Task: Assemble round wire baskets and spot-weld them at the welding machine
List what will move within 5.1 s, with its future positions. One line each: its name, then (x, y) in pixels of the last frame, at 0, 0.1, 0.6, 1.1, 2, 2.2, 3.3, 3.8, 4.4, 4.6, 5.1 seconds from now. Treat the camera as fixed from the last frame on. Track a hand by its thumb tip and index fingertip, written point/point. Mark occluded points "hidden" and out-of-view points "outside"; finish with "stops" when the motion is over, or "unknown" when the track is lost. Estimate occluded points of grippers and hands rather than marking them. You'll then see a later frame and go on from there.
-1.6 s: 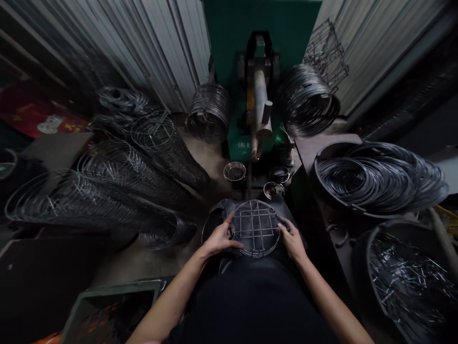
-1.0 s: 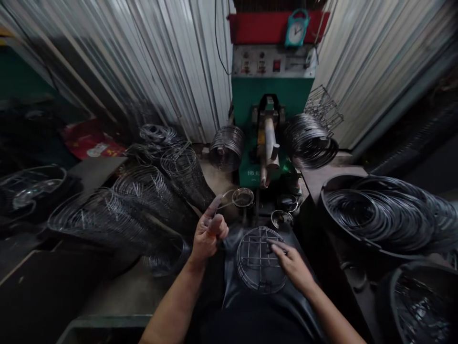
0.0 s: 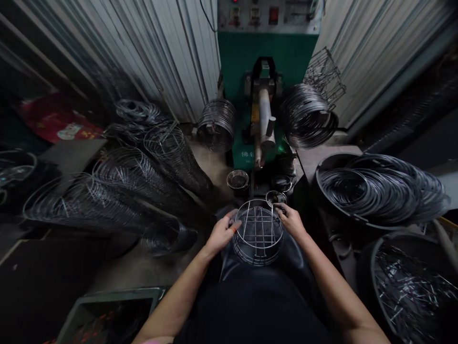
round wire basket: (258, 236) (258, 236) (258, 236) (259, 243) (258, 237) (259, 235) (266, 197) (265, 198) (263, 193) (262, 189) (259, 183)
thin wire ring: (258, 224) (258, 228) (258, 231) (259, 238) (258, 234) (259, 232) hidden hidden hidden hidden hidden
left hand: (241, 221)/(239, 211) (241, 225)/(239, 216) (240, 229)/(242, 217) (248, 245)/(241, 220) (252, 198)/(250, 200) (266, 207)/(261, 211) (259, 207)/(259, 185) (259, 208)/(260, 187) (258, 201)/(258, 180) (257, 197)/(256, 177) (256, 187)/(255, 169)
right hand: (276, 209)/(270, 205) (275, 211)/(269, 207) (274, 212)/(270, 210) (280, 227)/(278, 215) (290, 215)/(291, 211) (299, 217)/(300, 215) (281, 216)/(282, 209) (267, 205)/(261, 203) (265, 200)/(260, 199) (263, 196)/(259, 196) (262, 185)/(258, 186)

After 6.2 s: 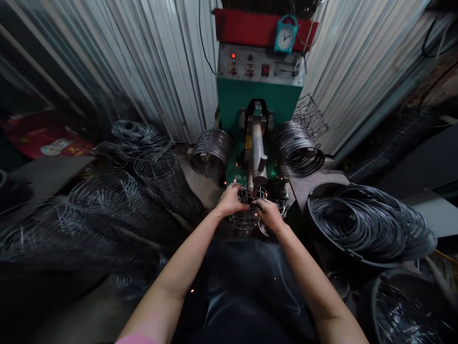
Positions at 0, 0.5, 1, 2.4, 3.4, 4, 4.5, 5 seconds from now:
round wire basket: (248, 210) (248, 203) (246, 202) (247, 219) (252, 219) (250, 213) (250, 210) (251, 209)
left hand: (248, 207)/(244, 190) (249, 201)/(244, 185) (239, 209)/(227, 187) (243, 233)/(238, 209) (249, 230)/(246, 206) (248, 218)/(247, 199) (249, 212)/(248, 194) (250, 210)/(248, 192)
right hand: (255, 207)/(249, 204) (260, 199)/(258, 200) (275, 220)/(276, 218) (275, 248)/(271, 245) (256, 227)/(250, 225) (255, 214)/(250, 214) (255, 208)/(249, 207) (276, 235)/(274, 232)

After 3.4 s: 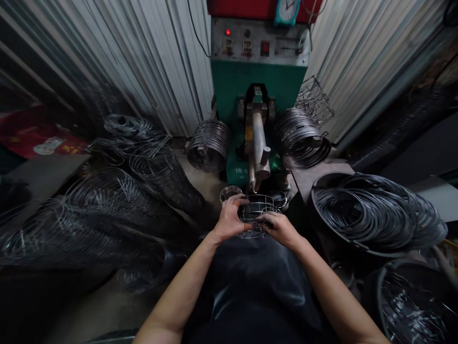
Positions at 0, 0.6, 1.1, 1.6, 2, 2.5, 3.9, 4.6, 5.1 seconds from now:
round wire basket: (255, 215) (254, 209) (253, 206) (254, 204) (252, 199) hidden (253, 214) (253, 203) (250, 196)
left hand: (253, 227)/(249, 202) (251, 214)/(249, 194) (252, 208)/(250, 189) (253, 206)/(250, 187) (251, 198)/(246, 182) unknown
right hand: (260, 224)/(254, 221) (259, 210)/(253, 210) (258, 204)/(252, 202) (280, 230)/(278, 227) (290, 235)/(288, 234) (293, 233)/(291, 229) (257, 224)/(250, 221) (260, 205)/(252, 203) (276, 210)/(275, 210)

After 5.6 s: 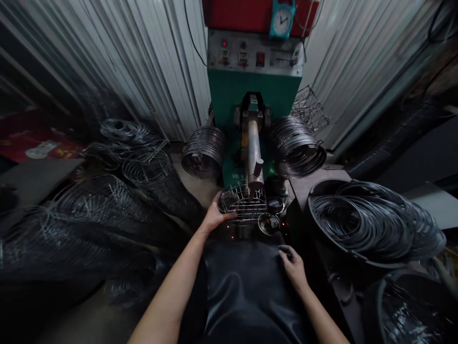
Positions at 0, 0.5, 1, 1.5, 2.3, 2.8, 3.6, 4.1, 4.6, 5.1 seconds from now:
round wire basket: (243, 204) (246, 223) (251, 227) (249, 223) (246, 217) (246, 212) (242, 209) (239, 208) (247, 230) (252, 229)
left hand: (234, 212)/(221, 191) (241, 240)/(236, 207) (244, 239)/(244, 207) (243, 232)/(244, 201) (246, 221)/(245, 193) (247, 212)/(244, 186) unknown
right hand: (278, 253)/(277, 251) (257, 239)/(255, 233) (254, 236)/(247, 233) (251, 232)/(245, 230) (251, 219)/(246, 218) (255, 214)/(254, 206) (276, 245)/(273, 240) (270, 264)/(266, 260) (258, 234)/(254, 231) (260, 235)/(252, 232)

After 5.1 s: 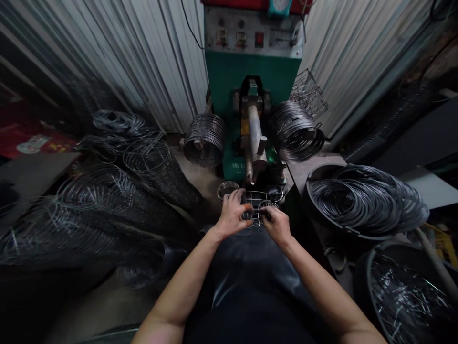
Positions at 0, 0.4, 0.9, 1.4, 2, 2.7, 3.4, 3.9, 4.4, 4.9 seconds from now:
round wire basket: (255, 209) (256, 212) (254, 210) (252, 204) (248, 200) (247, 191) (250, 193) (250, 194) (243, 197) (251, 215)
left hand: (251, 221)/(251, 211) (251, 223)/(254, 211) (249, 220)/(251, 208) (246, 213)/(249, 202) (248, 202)/(249, 192) (246, 189)/(245, 180) (248, 194)/(247, 184) (247, 199)/(239, 178) (239, 208)/(223, 183) (244, 226)/(240, 197)
right hand: (263, 214)/(256, 212) (264, 216)/(256, 212) (260, 220)/(253, 214) (256, 210)/(251, 209) (255, 198)/(251, 198) (273, 217)/(271, 214) (280, 236)/(278, 235) (281, 254)/(276, 251) (271, 241)/(268, 234) (258, 227)/(259, 219)

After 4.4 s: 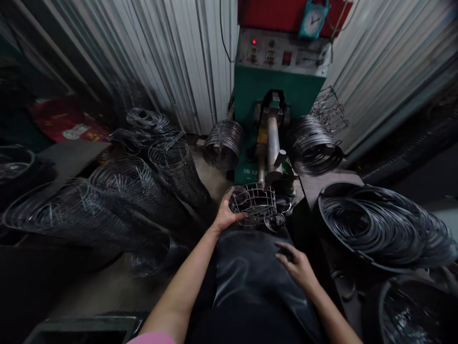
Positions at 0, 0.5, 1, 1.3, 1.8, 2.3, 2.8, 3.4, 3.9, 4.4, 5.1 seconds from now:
round wire basket: (253, 204) (259, 222) (264, 221) (265, 218) (264, 211) (258, 206) (258, 203) (261, 195) (263, 206) (261, 205) (261, 203)
left hand: (248, 214)/(235, 188) (252, 234)/(251, 203) (256, 229)/(256, 200) (257, 226)/(258, 198) (257, 215)/(258, 189) (259, 207)/(257, 183) (261, 201)/(256, 178) (261, 195)/(254, 174) (260, 209)/(257, 184) (260, 183)/(256, 185) (239, 203)/(239, 202)
right hand: (277, 253)/(274, 245) (266, 236)/(267, 229) (265, 232)/(259, 225) (266, 228)/(258, 224) (265, 216)/(259, 214) (265, 206)/(261, 205) (265, 200)/(261, 198) (277, 239)/(274, 235) (283, 259)/(277, 256) (278, 188)/(274, 186) (272, 181)/(272, 186)

